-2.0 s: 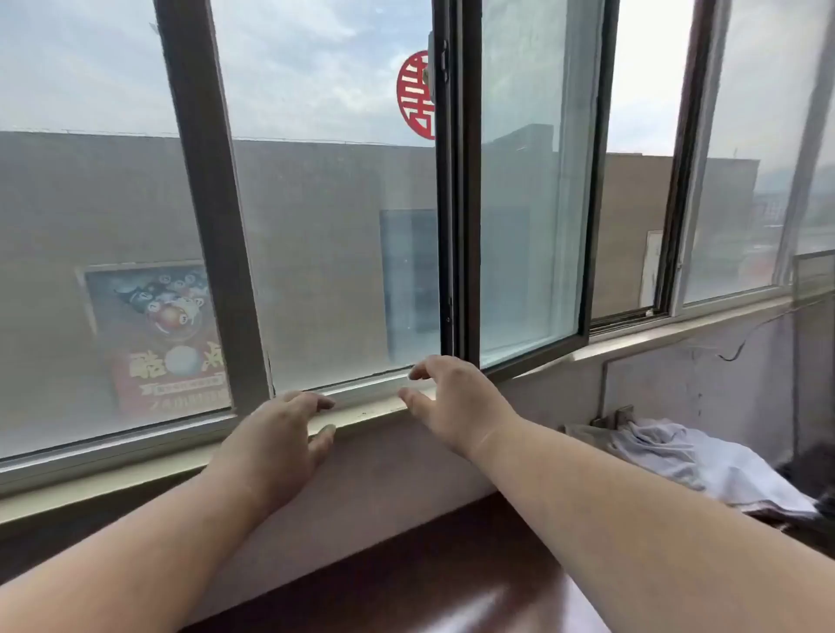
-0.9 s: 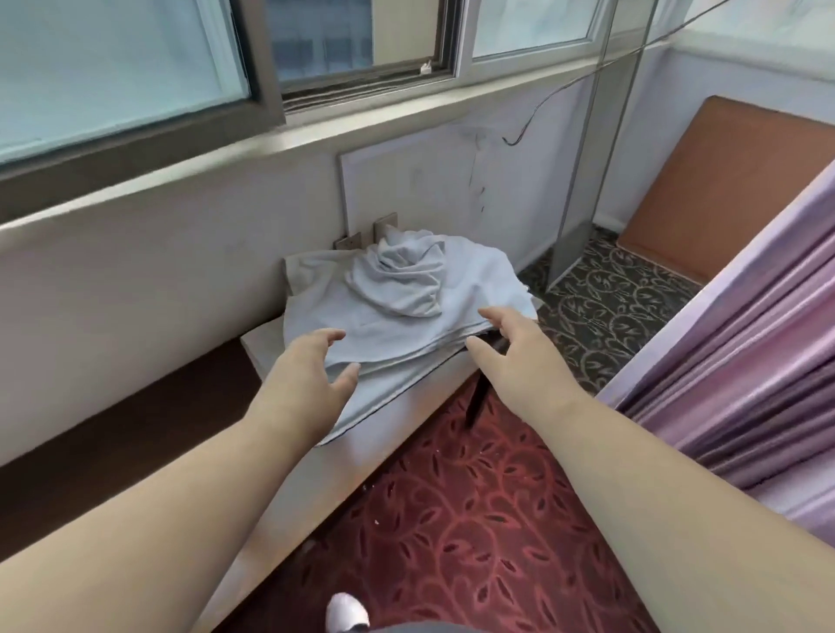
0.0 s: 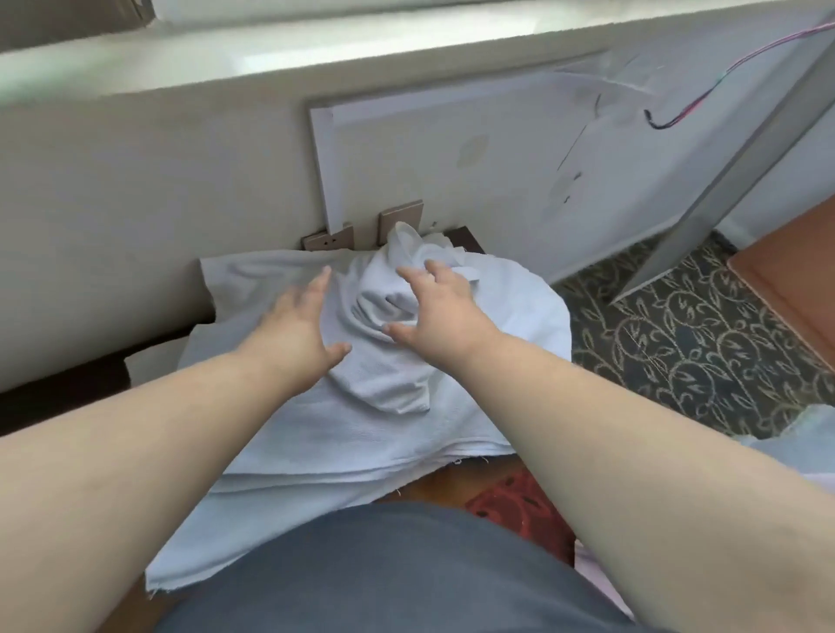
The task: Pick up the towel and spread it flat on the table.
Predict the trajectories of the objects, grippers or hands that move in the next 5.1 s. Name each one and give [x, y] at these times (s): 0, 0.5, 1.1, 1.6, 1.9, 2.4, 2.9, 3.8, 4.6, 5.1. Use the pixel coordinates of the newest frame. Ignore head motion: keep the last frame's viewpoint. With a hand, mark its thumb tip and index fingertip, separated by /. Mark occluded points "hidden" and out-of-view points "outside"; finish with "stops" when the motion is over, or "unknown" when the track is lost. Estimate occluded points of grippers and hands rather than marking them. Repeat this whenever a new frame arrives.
white hand towel: [389, 326] [397, 317] [181, 308] hidden hidden hidden outside outside outside outside
left hand: [350, 342]/[323, 264] [399, 345]/[371, 280] [186, 358]/[159, 281] unknown
right hand: [382, 324]/[401, 265] [399, 325]/[394, 312] [181, 344]/[180, 336] unknown

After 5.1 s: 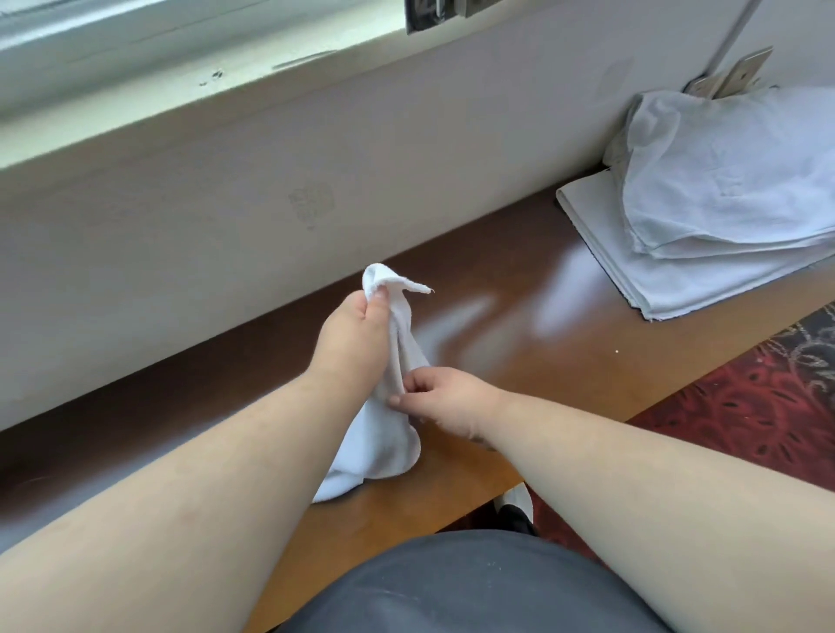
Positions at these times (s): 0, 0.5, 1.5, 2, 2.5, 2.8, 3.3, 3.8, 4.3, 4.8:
white hand towel: [385, 411] [422, 386] [433, 350] [392, 411] [370, 384] [334, 413] [275, 400] [225, 424] [283, 415] [277, 427]
left hand: [379, 284]/[390, 317] [430, 237]/[421, 256] [320, 437]/[311, 441] [338, 449]/[349, 456] [321, 423]/[320, 437] [233, 448]/[243, 468] [89, 493]/[98, 506] [74, 569]/[67, 580] [86, 500]/[93, 483] [77, 455]/[85, 445]
right hand: [385, 401]/[398, 407] [457, 365]/[448, 365] [353, 404]/[344, 371] [351, 377]/[334, 355] [290, 370]/[284, 374] [292, 368]/[279, 356] [197, 426]/[148, 424] [128, 463]/[88, 454] [227, 533]/[213, 486] [246, 576]/[222, 531]

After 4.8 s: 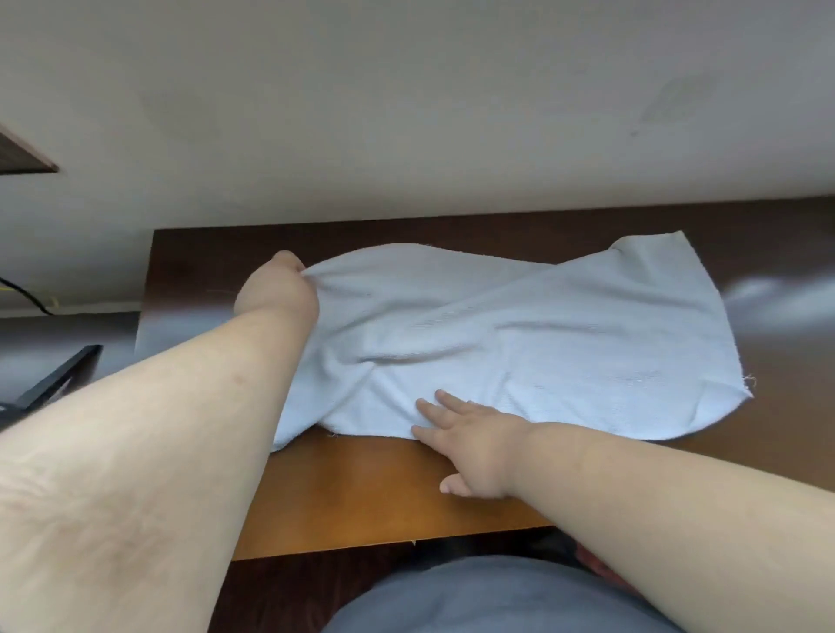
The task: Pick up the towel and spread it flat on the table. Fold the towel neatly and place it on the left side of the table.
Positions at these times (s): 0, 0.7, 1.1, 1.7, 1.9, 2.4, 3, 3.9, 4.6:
white hand towel: [509, 342] [499, 329] [589, 299] [634, 285] [620, 283] [620, 352] [603, 346] [574, 344] [636, 349]
left hand: [293, 285]/[297, 278] [592, 345]/[599, 316] [704, 304]/[691, 280] [737, 310]/[732, 286] [749, 321]/[744, 293] [560, 344]/[538, 305] [394, 306]/[363, 273] [367, 279]/[375, 240] [455, 224]/[463, 215]
right hand: [441, 477]/[411, 420] [733, 383]/[774, 375] [769, 396]/[783, 400] [769, 398]/[783, 404] [799, 417]/[797, 413] [732, 398]/[735, 350] [485, 379]/[480, 327] [351, 444]/[349, 404] [514, 383]/[503, 387]

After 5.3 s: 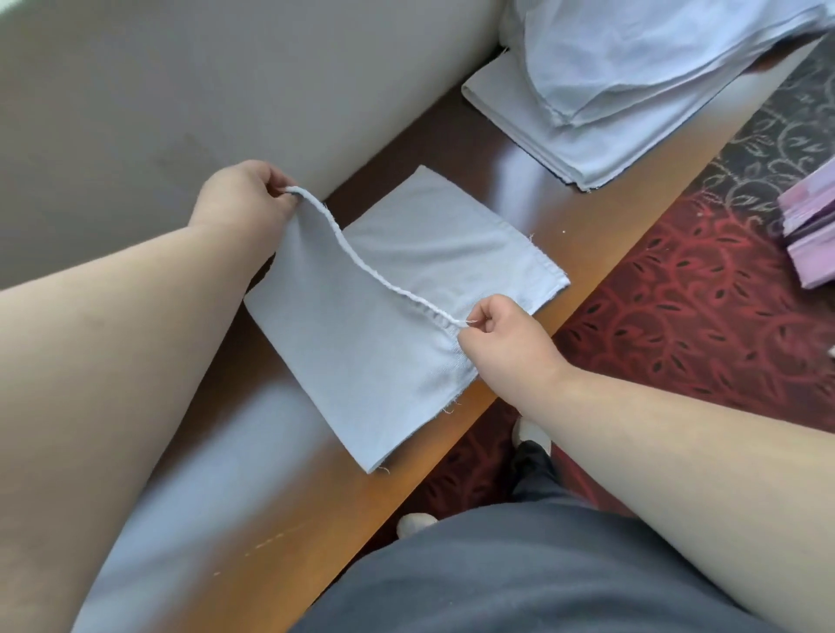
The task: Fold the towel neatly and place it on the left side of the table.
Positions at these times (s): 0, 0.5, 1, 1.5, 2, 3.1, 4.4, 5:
white hand towel: [398, 313] [449, 278] [460, 286] [419, 279] [365, 312] [405, 332] [381, 312] [375, 311]
left hand: [292, 190]/[295, 190] [427, 139]/[431, 144] [436, 185]/[446, 157] [350, 302]/[353, 280] [377, 401]/[344, 392] [375, 489]/[389, 484] [256, 352]/[269, 353] [267, 337]/[235, 333]
right hand: [467, 330]/[467, 326] [581, 256]/[570, 250] [576, 265]/[562, 253] [442, 350]/[454, 322] [418, 318]/[428, 278] [561, 324]/[536, 330] [435, 202]/[430, 201] [419, 215]/[422, 192]

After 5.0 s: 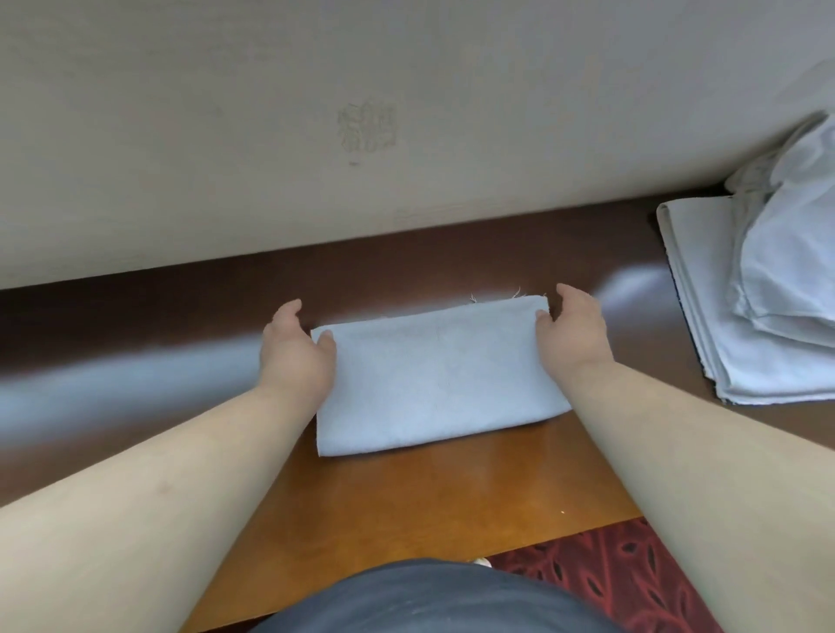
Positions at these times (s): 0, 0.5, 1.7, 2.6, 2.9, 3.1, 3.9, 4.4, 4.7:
white hand towel: [440, 375] [450, 391] [461, 403] [448, 404] [444, 404] [424, 425] outside outside outside
left hand: [322, 330]/[295, 303] [387, 462]/[379, 406] [330, 434]/[320, 446] [336, 390]/[332, 402] [328, 385]/[324, 393] [289, 390]/[285, 392] outside outside outside
right hand: [545, 311]/[560, 287] [527, 424]/[551, 365] [585, 408]/[573, 391] [563, 380]/[573, 369] [573, 385]/[532, 360] [566, 392]/[525, 354] [235, 399]/[192, 342] [85, 350]/[70, 292] [133, 356]/[145, 313]

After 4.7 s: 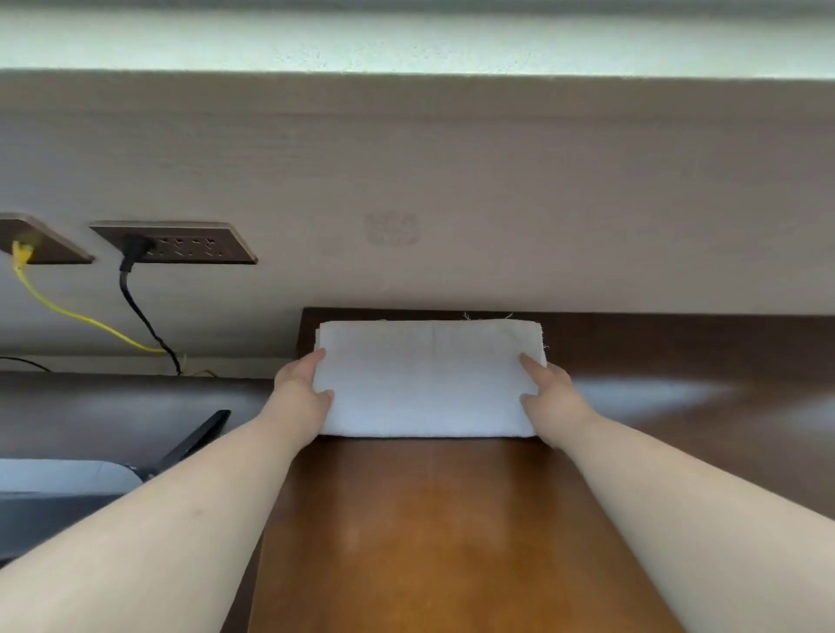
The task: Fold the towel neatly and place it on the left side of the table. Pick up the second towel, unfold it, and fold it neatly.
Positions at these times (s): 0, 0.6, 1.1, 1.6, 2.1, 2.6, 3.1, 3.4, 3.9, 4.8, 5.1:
white hand towel: [429, 378] [422, 366] [431, 368] [434, 375] [467, 415] [467, 415] hidden hidden hidden hidden hidden
left hand: [323, 387]/[319, 346] [322, 388]/[328, 341] [351, 392]/[337, 338] [386, 458]/[380, 404] [662, 470]/[636, 402] outside outside outside outside outside outside
right hand: [531, 389]/[528, 351] [537, 384]/[538, 344] [534, 388]/[522, 344] [499, 462]/[511, 408] [832, 498]/outside outside outside outside outside outside outside

